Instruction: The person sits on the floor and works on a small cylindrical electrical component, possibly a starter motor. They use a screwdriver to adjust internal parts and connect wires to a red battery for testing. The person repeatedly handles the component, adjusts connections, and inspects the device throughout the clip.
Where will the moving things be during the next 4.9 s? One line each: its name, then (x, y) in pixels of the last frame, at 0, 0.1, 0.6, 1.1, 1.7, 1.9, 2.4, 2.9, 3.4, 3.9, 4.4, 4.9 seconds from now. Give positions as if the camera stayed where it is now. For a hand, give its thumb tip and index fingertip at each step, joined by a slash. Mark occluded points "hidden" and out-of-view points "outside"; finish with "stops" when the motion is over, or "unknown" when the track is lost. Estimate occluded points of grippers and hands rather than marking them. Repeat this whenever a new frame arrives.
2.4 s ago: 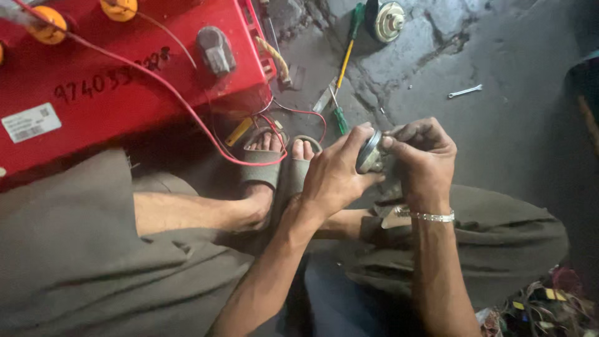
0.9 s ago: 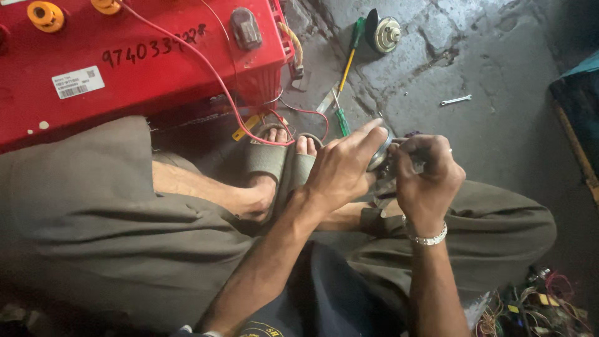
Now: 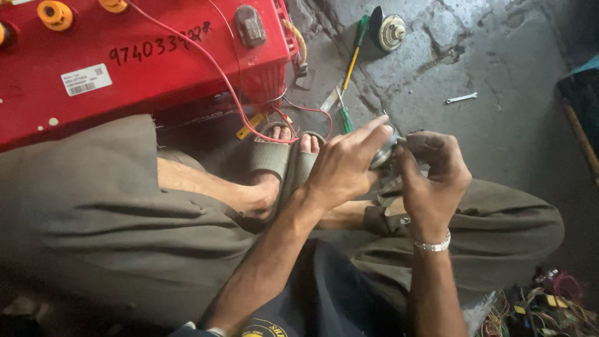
round metal and black horn: (386, 150) (387, 151) (386, 151) (387, 152) (390, 154) (390, 155) (386, 158) (400, 182) (399, 185) (394, 182) (391, 177) (399, 170)
left hand: (379, 164)/(386, 130) (382, 165)/(388, 131) (384, 168)/(389, 133) (372, 162)/(390, 133) (377, 167)/(392, 133) (379, 165)/(393, 132) (393, 177)/(393, 132) (393, 195)/(398, 153) (388, 197)/(397, 152) (387, 195)/(395, 150) (391, 194)/(396, 147) (407, 200)/(402, 134)
right hand: (400, 145)/(415, 137) (401, 148)/(416, 139) (399, 148)/(421, 141) (407, 146)/(415, 146) (401, 148)/(422, 140) (402, 149)/(420, 143) (426, 160)/(424, 153) (428, 187)/(451, 150) (427, 197)/(463, 154) (415, 185)/(465, 150) (412, 180)/(461, 149) (453, 164)/(466, 128)

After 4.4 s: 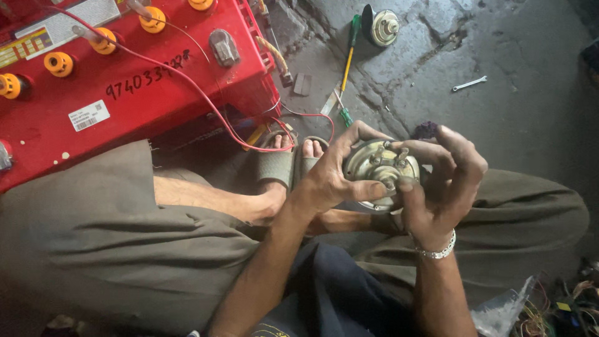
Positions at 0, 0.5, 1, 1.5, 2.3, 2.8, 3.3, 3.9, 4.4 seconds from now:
round metal and black horn: (382, 174) (391, 165) (390, 165) (372, 157) (332, 145) (335, 145) (338, 140) (350, 146) (355, 153)
small metal screw: (387, 108) (387, 108) (387, 108) (387, 108) (387, 108) hidden hidden (357, 125) (368, 131)
left hand: (382, 191)/(388, 143) (405, 196)/(390, 130) (404, 191)/(391, 130) (376, 147)/(367, 132) (322, 122)/(320, 122) (325, 118)/(320, 129) (325, 109)/(324, 116) (339, 105)/(336, 117) (353, 109)/(348, 118)
right hand: (402, 175)/(451, 137) (440, 154)/(455, 115) (450, 165)/(450, 129) (367, 192)/(400, 114) (381, 130)/(377, 131) (378, 117)/(374, 113) (375, 105)/(375, 101) (365, 128)/(375, 119) (376, 135)/(385, 124)

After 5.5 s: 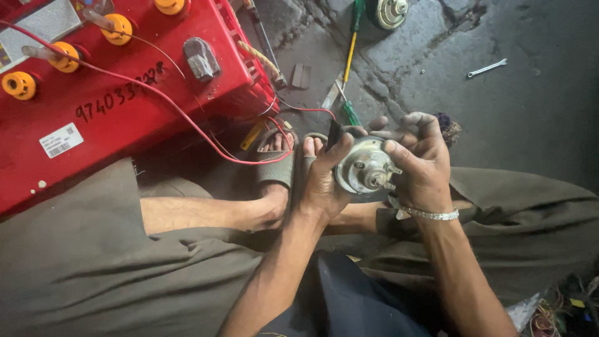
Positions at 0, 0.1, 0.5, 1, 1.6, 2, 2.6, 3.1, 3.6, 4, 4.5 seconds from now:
round metal and black horn: (365, 166) (365, 166) (361, 163) (357, 163) (348, 167) (345, 165) (327, 141) (309, 160) (318, 164) (328, 144) (327, 140)
left hand: (349, 136)/(362, 135) (354, 141)/(362, 135) (345, 136)/(355, 132) (311, 119)/(352, 131) (301, 123)/(337, 131) (299, 122)/(337, 129) (321, 129)/(337, 116) (339, 132)/(337, 114) (334, 145)/(332, 125) (325, 156)/(321, 131) (334, 145)/(326, 117)
right hand: (391, 146)/(406, 121) (391, 144)/(407, 119) (393, 143)/(415, 119) (339, 186)/(393, 137) (332, 191)/(378, 157) (328, 190)/(378, 157) (417, 86)/(422, 84) (378, 121)/(379, 114) (378, 128)/(385, 121) (398, 104)/(403, 99) (433, 102)/(435, 96)

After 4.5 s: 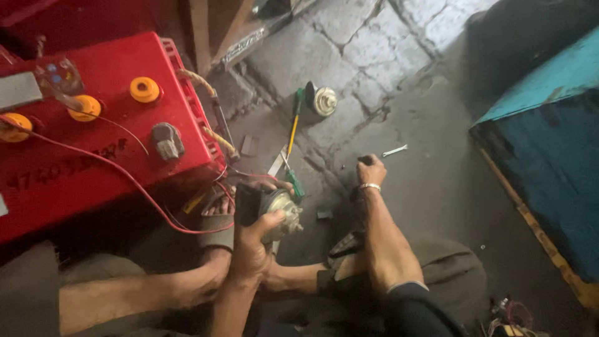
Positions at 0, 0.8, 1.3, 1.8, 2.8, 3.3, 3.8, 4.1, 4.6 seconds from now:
round metal and black horn: (271, 210) (270, 210) (275, 222) (277, 230) (284, 232) (284, 233) (282, 233) stops
left hand: (278, 214)/(271, 188) (287, 215)/(278, 191) (302, 236)/(283, 207) (300, 240)/(289, 208) (297, 234)/(289, 211) (298, 237)/(291, 212) (299, 240)/(293, 214) stops
right hand: (360, 161)/(362, 156) (329, 154)/(339, 149) (307, 209)/(325, 205) (302, 218)/(315, 215) (305, 219)/(317, 218) (312, 220)/(316, 215) (316, 223)/(320, 215) (320, 222)/(324, 210) (305, 226)/(321, 213)

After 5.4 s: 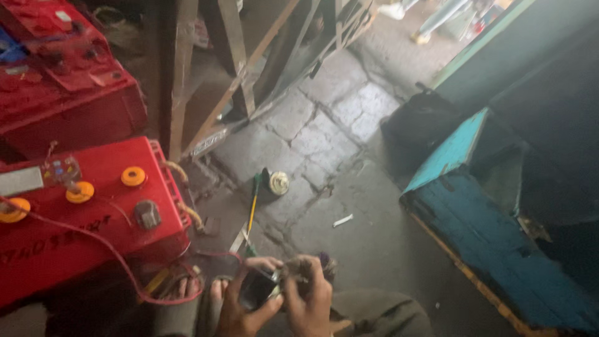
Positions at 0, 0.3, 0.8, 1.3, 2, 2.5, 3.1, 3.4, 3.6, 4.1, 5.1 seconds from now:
round metal and black horn: (260, 288) (270, 276) (273, 279) (283, 270) (250, 283) (246, 274) (250, 282) (245, 280) (244, 279) (243, 286) (245, 287)
small silver wrench: (343, 221) (343, 221) (343, 221) (343, 221) (343, 221) (343, 221) (277, 210) (252, 206) (181, 263) (164, 311) (182, 300)
left hand: (278, 300)/(273, 269) (287, 292)/(279, 267) (295, 290)/(284, 262) (283, 277)/(277, 248) (252, 274)/(246, 267) (254, 282)/(241, 267) (254, 293)/(246, 271) (249, 292)/(240, 273) (248, 292)/(238, 273) (248, 297)/(238, 275) (249, 298)/(239, 275)
right hand: (286, 271)/(295, 260) (294, 272)/(305, 256) (299, 269)/(309, 256) (277, 294)/(307, 241) (287, 263)/(286, 241) (356, 210)/(365, 216) (371, 202)/(364, 205) (301, 213)/(301, 207) (264, 250)/(264, 243) (263, 256)/(263, 252) (264, 261)/(264, 256)

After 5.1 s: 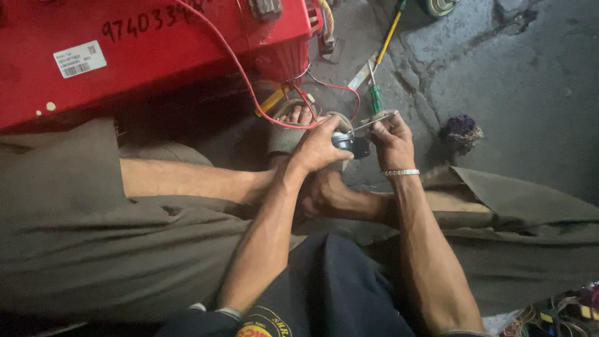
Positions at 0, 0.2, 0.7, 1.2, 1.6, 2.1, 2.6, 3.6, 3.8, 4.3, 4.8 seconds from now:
round metal and black horn: (349, 145) (350, 144) (348, 145) (338, 132) (342, 120) (336, 105) (350, 96) (340, 87) stops
small silver wrench: (372, 123) (377, 123) (373, 137) (346, 102) (349, 90) (336, 76) (358, 64) (358, 59) (358, 61) (359, 65) (359, 68)
long screwdriver with yellow shaft and green handle: (393, 28) (393, 28) (393, 28) (393, 28) (380, 40) (382, 43) (403, 125) (384, 118) stops
left hand: (350, 157)/(345, 130) (349, 158)/(345, 131) (348, 156)/(346, 132) (343, 137)/(329, 120) (346, 126)/(332, 110) (340, 106)/(327, 96) (357, 100)/(338, 77) (346, 97)/(335, 76) (346, 97)/(334, 77) (349, 96)/(335, 80) (347, 98)/(336, 81)
right hand: (376, 124)/(378, 118) (376, 130)/(378, 124) (382, 130)/(376, 129) (400, 66)/(398, 60) (384, 31)/(377, 17) (399, 33)/(400, 30) (419, 147)/(426, 129) (396, 137)/(402, 124) (395, 139)/(403, 125) (392, 140)/(399, 126) (401, 127)/(396, 121)

